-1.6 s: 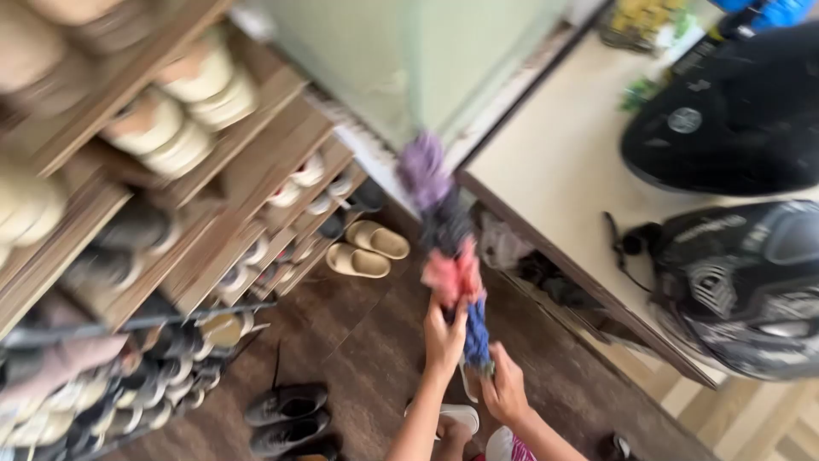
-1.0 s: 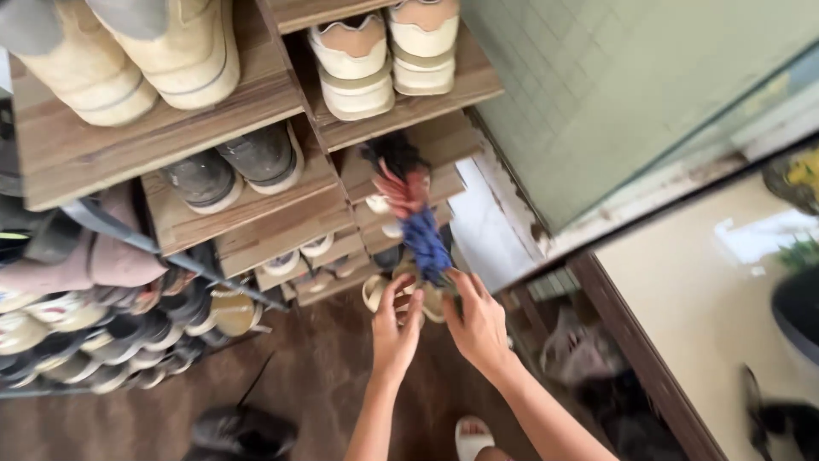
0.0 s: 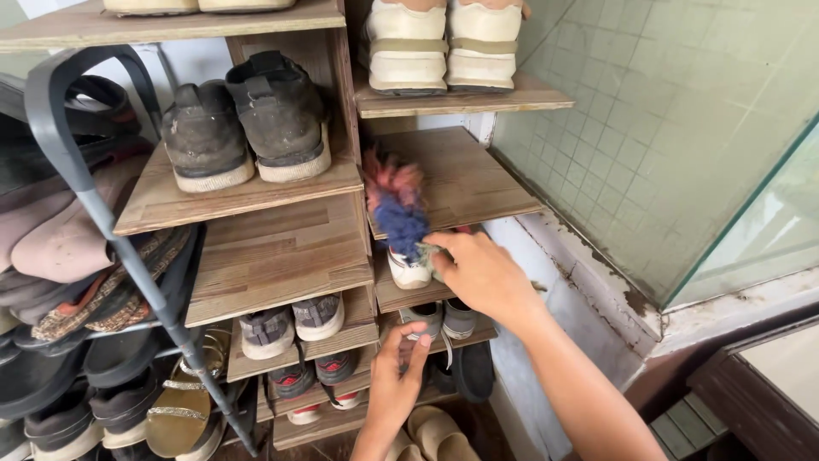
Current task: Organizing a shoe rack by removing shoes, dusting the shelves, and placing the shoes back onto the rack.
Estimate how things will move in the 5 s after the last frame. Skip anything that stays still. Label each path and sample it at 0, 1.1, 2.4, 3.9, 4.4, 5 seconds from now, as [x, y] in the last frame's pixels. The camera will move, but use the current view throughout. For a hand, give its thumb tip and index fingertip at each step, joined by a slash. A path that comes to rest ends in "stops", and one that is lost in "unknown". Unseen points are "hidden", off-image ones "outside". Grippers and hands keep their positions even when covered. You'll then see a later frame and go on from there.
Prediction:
multicolored feather duster: [394, 195] [372, 276] [346, 255] outside outside outside
gray canvas lace-up shoe (right): [129, 446] [129, 446] [129, 446] [129, 446] [129, 446] outside
left hand: [426, 337]/[422, 326] [335, 409]/[336, 397] [300, 418]/[302, 402] outside outside outside
right hand: [441, 257]/[432, 241] [423, 373]/[422, 347] [358, 324]/[358, 304] outside outside outside

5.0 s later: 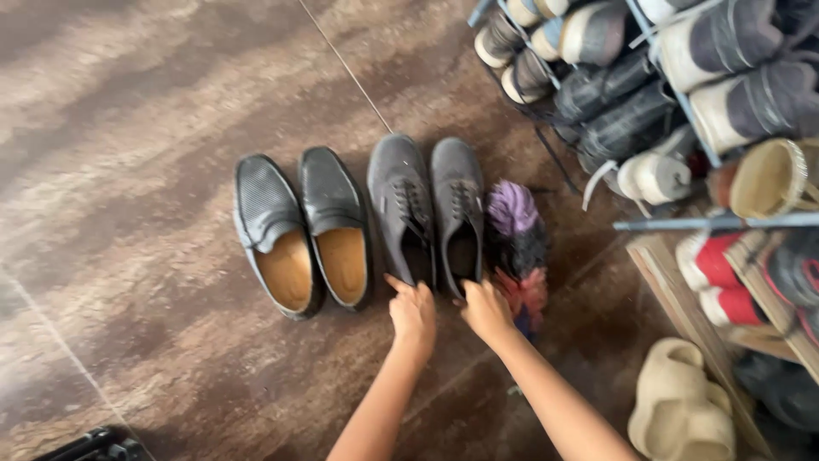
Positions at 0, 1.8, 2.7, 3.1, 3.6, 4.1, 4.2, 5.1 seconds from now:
gray canvas lace-up shoe (left): [402, 211] outside hidden hidden hidden hidden hidden hidden
gray canvas lace-up shoe (right): [458, 211] outside hidden hidden hidden hidden hidden hidden
left hand: [412, 291]/[410, 285] outside outside unknown
right hand: [454, 297]/[459, 282] outside outside unknown

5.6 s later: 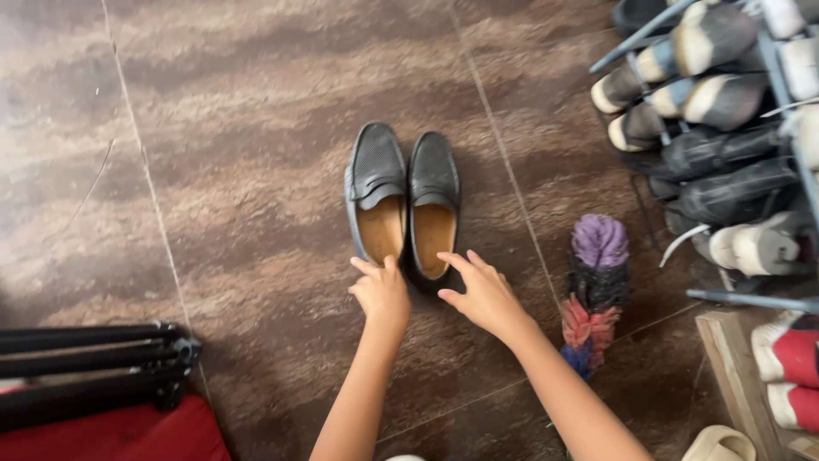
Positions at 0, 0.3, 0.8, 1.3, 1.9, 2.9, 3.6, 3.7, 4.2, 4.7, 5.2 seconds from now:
black leather loafer (left): [377, 195] [377, 195] [375, 195] [470, 199] outside outside outside outside outside stops
black leather loafer (right): [434, 207] [433, 204] [428, 205] [530, 218] outside outside outside outside outside stops
left hand: [395, 279]/[384, 265] [395, 274]/[388, 267] [386, 269]/[384, 272] [471, 286]/[469, 273] outside outside outside outside outside outside outside
right hand: [442, 292]/[444, 251] [416, 292]/[426, 267] [418, 293]/[418, 268] [509, 315]/[520, 294] outside outside outside outside outside outside outside

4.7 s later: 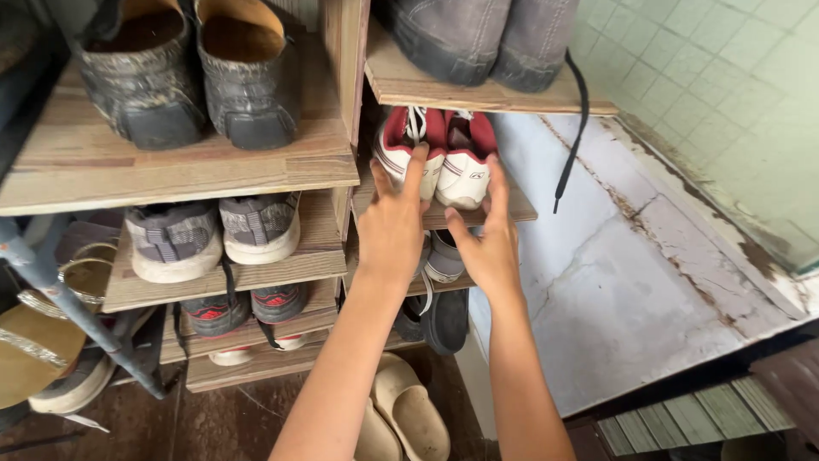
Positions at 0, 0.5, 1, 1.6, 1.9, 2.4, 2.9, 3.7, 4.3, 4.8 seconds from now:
white sneaker with red lining (left): [408, 147] [400, 149] [403, 171] [301, 449] outside outside outside outside stops
white sneaker with red lining (right): [466, 159] [459, 165] [464, 183] [420, 438] outside outside outside outside stops
left hand: [423, 202]/[416, 145] [406, 202]/[412, 158] [404, 236]/[412, 201] outside outside outside outside outside [205, 366]/[155, 324] [221, 274]/[167, 235]
right hand: [448, 212]/[488, 158] [431, 208]/[475, 168] [445, 238]/[473, 216] outside outside outside outside outside [233, 320]/[228, 274] [246, 273]/[267, 212]

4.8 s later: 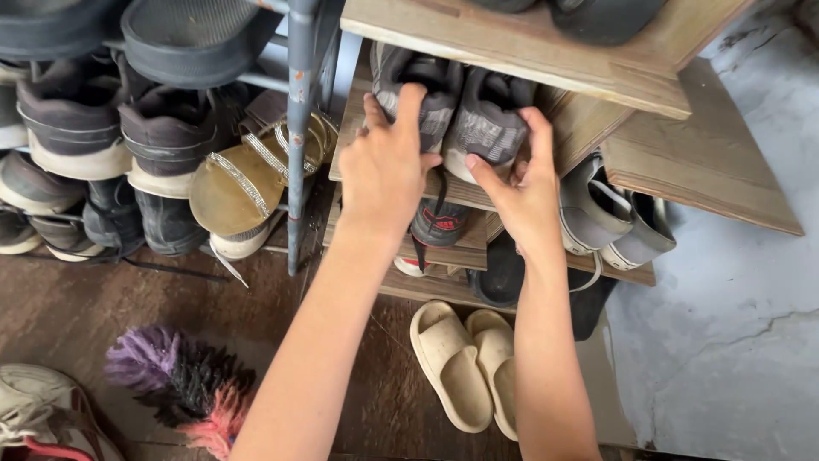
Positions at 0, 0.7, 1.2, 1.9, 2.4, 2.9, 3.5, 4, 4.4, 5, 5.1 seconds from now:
multicolored feather duster: [205, 397] [205, 397] [205, 397] [205, 397] [205, 397] [241, 424] [602, 379] [675, 201] [755, 185] [731, 175] [701, 197]
gray knit running shoe (left): [416, 96] [410, 142] outside outside outside stops
gray knit running shoe (right): [489, 125] [493, 175] [232, 453] outside outside stops
left hand: [433, 157]/[413, 95] [417, 237]/[403, 207] outside outside outside [289, 449]/[268, 446] outside [689, 423]/[673, 367] [635, 338]/[614, 296] [615, 329]/[596, 298] [609, 327]/[589, 295]
right hand: [469, 164]/[514, 105] [463, 256]/[504, 225] outside outside outside outside/[338, 454] outside [700, 339]/[709, 301] [765, 254]/[758, 237] [756, 275]/[745, 266] [729, 332]/[720, 311]

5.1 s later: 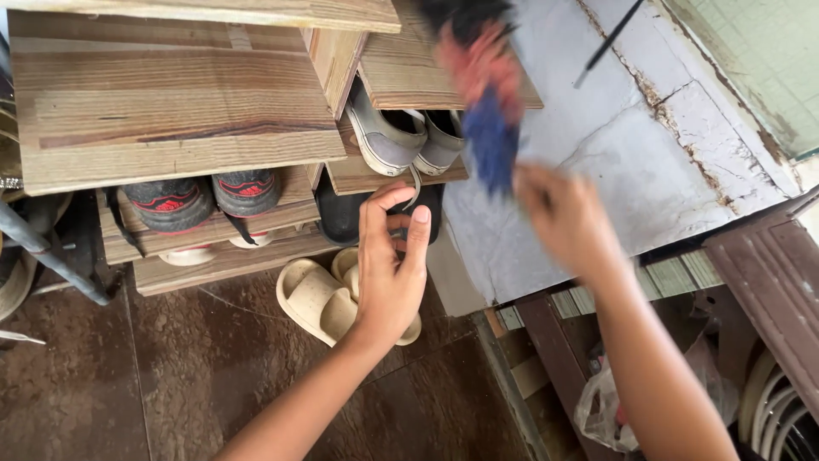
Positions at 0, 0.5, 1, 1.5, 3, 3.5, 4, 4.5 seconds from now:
multicolored feather duster: [480, 70] [468, 243] [279, 114] [203, 96] [155, 386] outside outside outside
left hand: [427, 214]/[411, 192] [400, 232]/[381, 209] [282, 251]/[259, 225] [134, 303]/[127, 280] outside outside outside outside
right hand: [525, 184]/[518, 170] [539, 361]/[548, 338] [345, 225]/[352, 202] [255, 194]/[261, 174] [264, 419]/[253, 397] outside outside outside

